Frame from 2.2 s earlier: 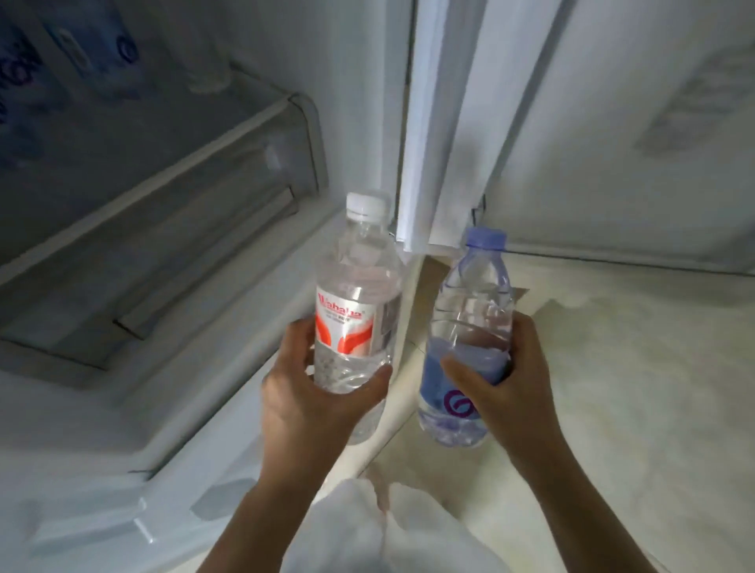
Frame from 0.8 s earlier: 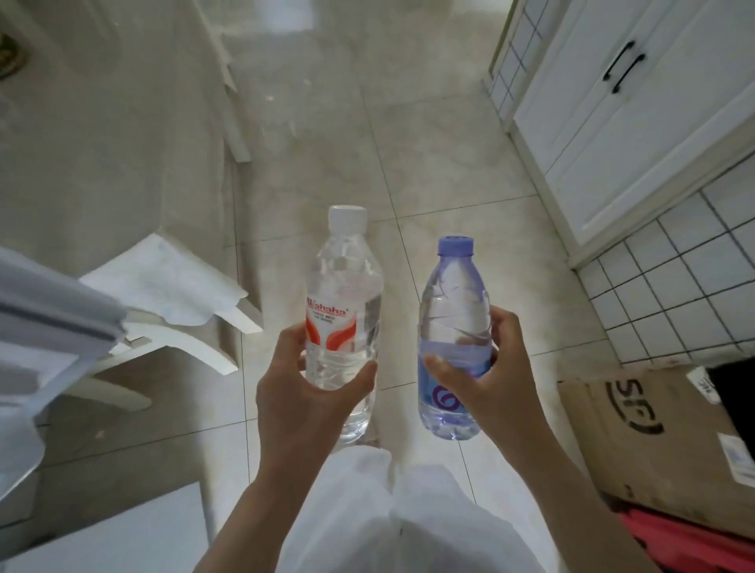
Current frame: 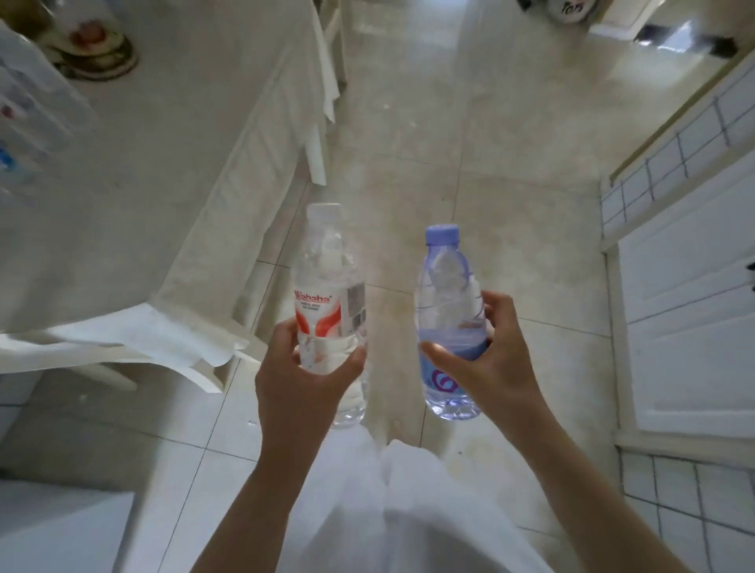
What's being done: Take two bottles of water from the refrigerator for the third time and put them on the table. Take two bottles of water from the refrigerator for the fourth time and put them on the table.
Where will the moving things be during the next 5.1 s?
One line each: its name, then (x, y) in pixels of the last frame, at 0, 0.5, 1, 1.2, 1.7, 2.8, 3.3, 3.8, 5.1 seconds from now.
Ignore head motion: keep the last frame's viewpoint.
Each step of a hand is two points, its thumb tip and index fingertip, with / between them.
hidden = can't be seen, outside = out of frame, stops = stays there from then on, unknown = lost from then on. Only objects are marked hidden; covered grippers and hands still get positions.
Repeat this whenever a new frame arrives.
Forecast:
clear water bottle with white cap and red label: (329, 313) (230, 166) (128, 56) (100, 38) (40, 53) (30, 91) (22, 83) (26, 81) hidden
blue Ganten water bottle: (449, 324) (321, 142) (194, 36) (159, 11) (87, 4) (70, 79) (59, 68) (60, 60) hidden
left hand: (366, 351)/(321, 324) (274, 203)/(229, 196) (176, 86)/(147, 110) (150, 67)/(122, 92) (107, 84)/(66, 97) (79, 109)/(35, 120) (72, 110)/(29, 116) (105, 137)/(82, 126) (447, 355)/(437, 366)
right hand: (423, 352)/(461, 298) (310, 184)/(338, 140) (198, 75)/(216, 51) (167, 48)/(177, 27) (110, 42)/(98, 20) (79, 104)/(86, 103) (85, 92)/(75, 69) (113, 79)/(101, 74) (390, 305)/(370, 325)

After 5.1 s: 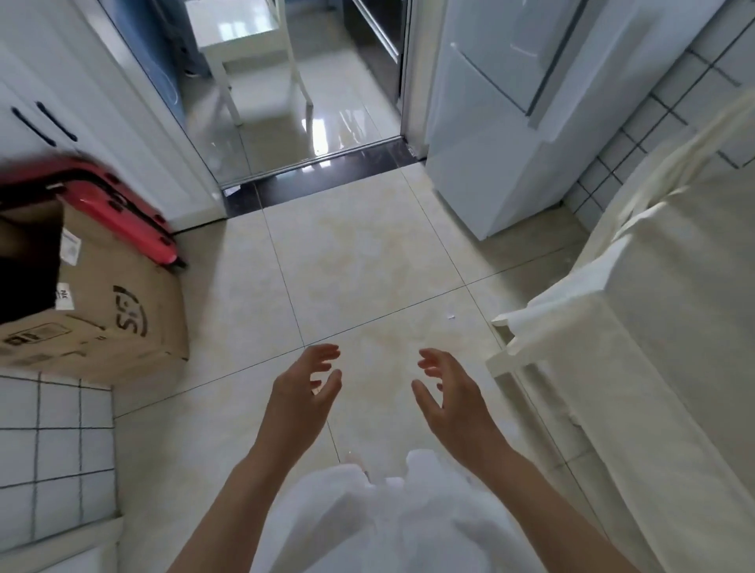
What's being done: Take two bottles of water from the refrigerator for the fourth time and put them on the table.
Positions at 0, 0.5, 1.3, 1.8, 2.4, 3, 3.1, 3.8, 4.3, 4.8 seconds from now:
left hand: (336, 371)/(341, 353) (315, 246)/(320, 239) (336, 51)/(342, 45) outside outside outside outside outside outside outside
right hand: (415, 381)/(419, 352) (361, 251)/(369, 230) (377, 32)/(384, 27) outside outside outside outside outside outside outside

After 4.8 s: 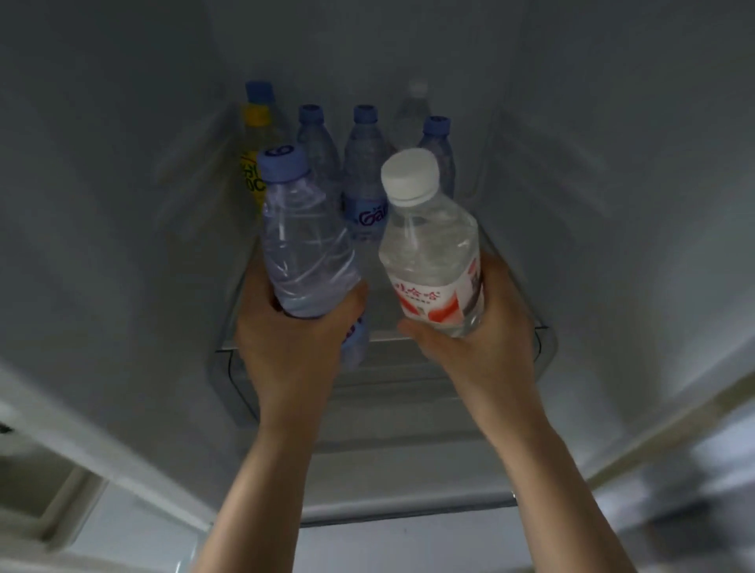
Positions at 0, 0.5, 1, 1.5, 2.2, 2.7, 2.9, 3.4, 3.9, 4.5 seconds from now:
blue Ganten water bottle: (311, 260) (317, 539) outside hidden hidden hidden hidden hidden outside outside
clear water bottle with white cap and red label: (433, 260) (415, 567) outside hidden hidden hidden hidden hidden hidden outside
left hand: (356, 277)/(307, 259) outside/(320, 531) outside unknown
right hand: (399, 325)/(445, 255) outside/(446, 521) outside unknown

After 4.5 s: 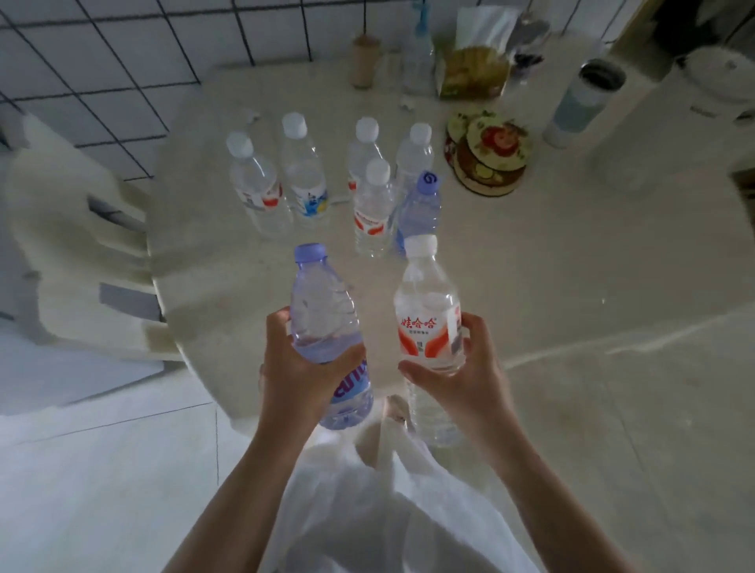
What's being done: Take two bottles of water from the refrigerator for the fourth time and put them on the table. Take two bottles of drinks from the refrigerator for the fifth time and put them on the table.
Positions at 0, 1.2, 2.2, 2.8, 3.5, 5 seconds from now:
blue Ganten water bottle: (329, 338) (241, 220) (253, 223) (255, 228) (258, 235) hidden
clear water bottle with white cap and red label: (429, 338) (281, 196) (298, 206) (301, 211) (300, 218) hidden
left hand: (362, 337)/(314, 322) (286, 247)/(244, 231) (290, 250)/(254, 227) (289, 249)/(257, 232) (298, 348)/(291, 335) outside
right hand: (398, 369)/(442, 320) (286, 251)/(302, 203) (303, 257)/(316, 213) (303, 256)/(318, 217) (356, 326)/(353, 300) outside

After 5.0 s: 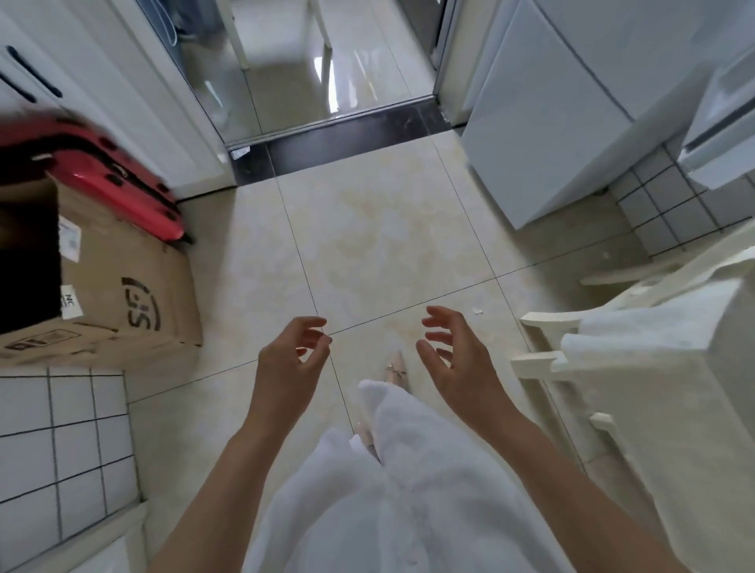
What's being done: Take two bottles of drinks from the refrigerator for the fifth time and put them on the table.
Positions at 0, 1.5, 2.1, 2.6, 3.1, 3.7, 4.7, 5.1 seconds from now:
left hand: (324, 340)/(327, 326) outside outside outside outside outside outside outside
right hand: (420, 340)/(427, 309) outside outside outside outside outside outside outside

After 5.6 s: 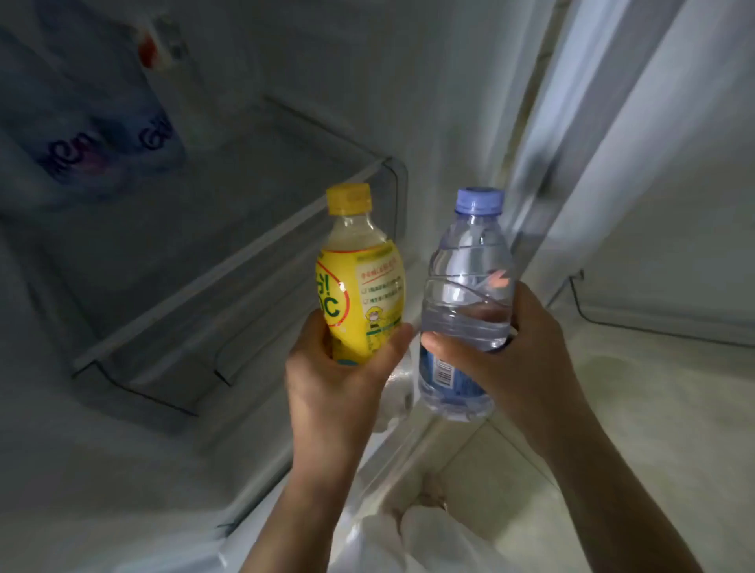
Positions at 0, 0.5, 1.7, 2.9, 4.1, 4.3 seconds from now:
drink bottle with yellow cap and label: (363, 305) (553, 474) outside outside outside outside
blue Ganten water bottle: (466, 307) (672, 561) outside outside outside outside
left hand: (412, 328)/(373, 319) (576, 520)/(541, 467) outside outside outside outside
right hand: (420, 347)/(456, 296) outside/(697, 531) outside outside outside outside

